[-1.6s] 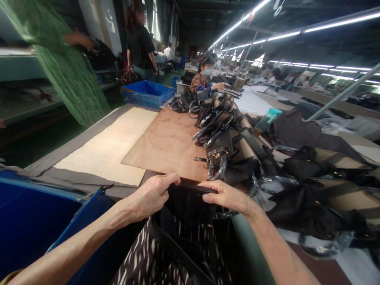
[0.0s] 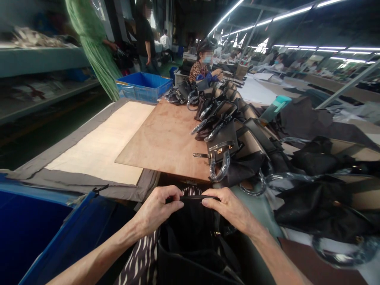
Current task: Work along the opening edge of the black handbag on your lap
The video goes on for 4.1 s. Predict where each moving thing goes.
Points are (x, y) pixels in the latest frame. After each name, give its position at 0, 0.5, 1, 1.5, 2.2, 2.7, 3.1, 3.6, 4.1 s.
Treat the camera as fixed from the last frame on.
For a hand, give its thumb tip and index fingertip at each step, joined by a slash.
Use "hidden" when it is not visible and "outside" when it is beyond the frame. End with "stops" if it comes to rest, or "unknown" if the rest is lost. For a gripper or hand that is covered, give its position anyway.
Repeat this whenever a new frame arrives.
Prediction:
black handbag: (191, 241) (190, 245) (190, 246) (191, 253) (190, 261) (188, 257) (201, 269) (201, 267) (197, 271)
left hand: (181, 204)/(175, 209) (179, 204)/(174, 209) (178, 206)/(173, 210) (178, 208)/(174, 214) (181, 240)/(177, 191) (152, 214)/(171, 203) (165, 239)/(184, 212) (185, 220)/(189, 214) (186, 217)/(190, 218)
right hand: (204, 202)/(204, 210) (200, 201)/(201, 211) (199, 203)/(199, 211) (193, 206)/(197, 213) (194, 207)/(196, 209) (192, 208)/(196, 210) (208, 220)/(217, 233) (211, 219)/(216, 228) (210, 218)/(219, 232)

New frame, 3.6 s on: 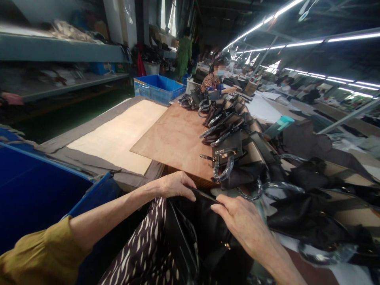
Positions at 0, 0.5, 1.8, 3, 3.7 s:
black handbag: (205, 237) (202, 240) (189, 239) (194, 244) (217, 236)
left hand: (195, 201)/(197, 199) (196, 199)/(198, 201) (181, 202)/(183, 197) (180, 202)/(184, 189) (178, 172)/(180, 169)
right hand: (216, 204)/(219, 213) (215, 203)/(221, 216) (204, 201)/(206, 209) (185, 204)/(182, 200) (205, 182)/(209, 188)

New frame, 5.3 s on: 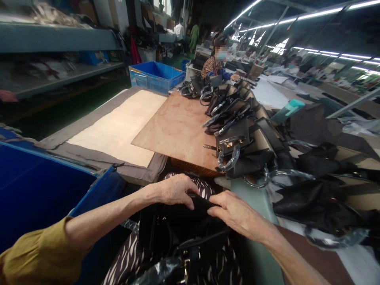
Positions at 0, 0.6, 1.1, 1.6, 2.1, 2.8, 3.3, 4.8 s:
black handbag: (187, 241) (184, 239) (188, 227) (191, 216) (180, 238) (183, 237) (179, 246) (172, 245)
left hand: (194, 210)/(204, 202) (196, 204)/(196, 204) unknown

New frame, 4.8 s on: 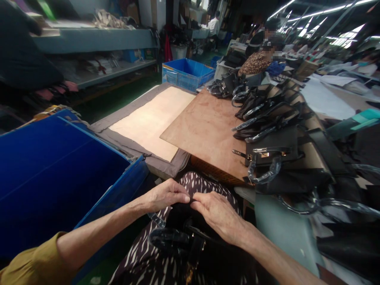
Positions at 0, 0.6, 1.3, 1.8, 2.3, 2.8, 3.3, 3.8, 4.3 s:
black handbag: (199, 249) (204, 250) (239, 201) (237, 206) (211, 218) (217, 229) (218, 246) (218, 244) (215, 239)
left hand: (190, 199)/(187, 207) (187, 198)/(190, 201) (179, 175)/(181, 166) (194, 193)/(198, 175) (178, 198)/(194, 190) (188, 199)/(206, 198) (182, 211)/(201, 212) (183, 212)/(201, 221) (186, 210)/(205, 223)
right hand: (195, 202)/(199, 214) (193, 221)/(194, 210) (282, 182)/(271, 175) (280, 203)/(254, 199) (245, 229)/(229, 225) (255, 224)/(248, 192) (250, 234)/(253, 243) (251, 226)/(251, 235) (249, 215)/(238, 203)

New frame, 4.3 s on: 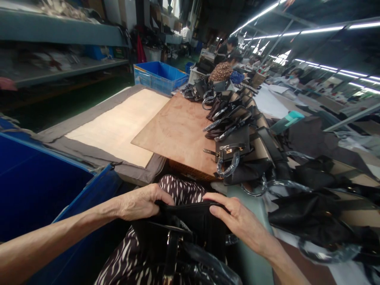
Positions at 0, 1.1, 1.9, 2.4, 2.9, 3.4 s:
black handbag: (181, 237) (180, 234) (194, 240) (197, 240) (197, 238) (201, 236)
left hand: (152, 215)/(172, 224) (154, 212)/(175, 218) (186, 203)/(192, 202) (194, 200)/(197, 203) (200, 199)/(204, 201) (188, 214)/(192, 188)
right hand: (212, 207)/(204, 198) (200, 205)/(205, 210) (218, 225)/(217, 223) (218, 208)/(220, 216) (210, 204)/(211, 206) (201, 202)/(194, 204)

